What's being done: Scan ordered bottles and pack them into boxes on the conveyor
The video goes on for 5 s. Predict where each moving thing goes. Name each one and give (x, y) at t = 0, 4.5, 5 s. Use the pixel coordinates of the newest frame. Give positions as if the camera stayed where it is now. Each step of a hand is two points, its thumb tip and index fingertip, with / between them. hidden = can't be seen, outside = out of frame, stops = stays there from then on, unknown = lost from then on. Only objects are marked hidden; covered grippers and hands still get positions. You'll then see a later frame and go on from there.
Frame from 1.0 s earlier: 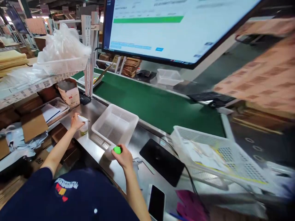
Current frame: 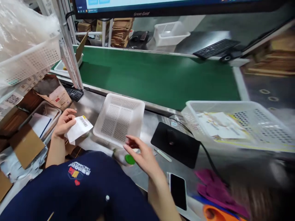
white bottle with green cap: (124, 157) (123, 155) (119, 127)
white barcode order slip: (79, 128) (121, 131) (121, 131)
gray handheld barcode scanner: hidden (167, 192) (133, 171)
left hand: (79, 121)/(77, 114) (121, 167)/(127, 150) (122, 114)/(124, 121)
right hand: (123, 144)/(123, 136) (152, 183)/(152, 189) (124, 173)/(128, 164)

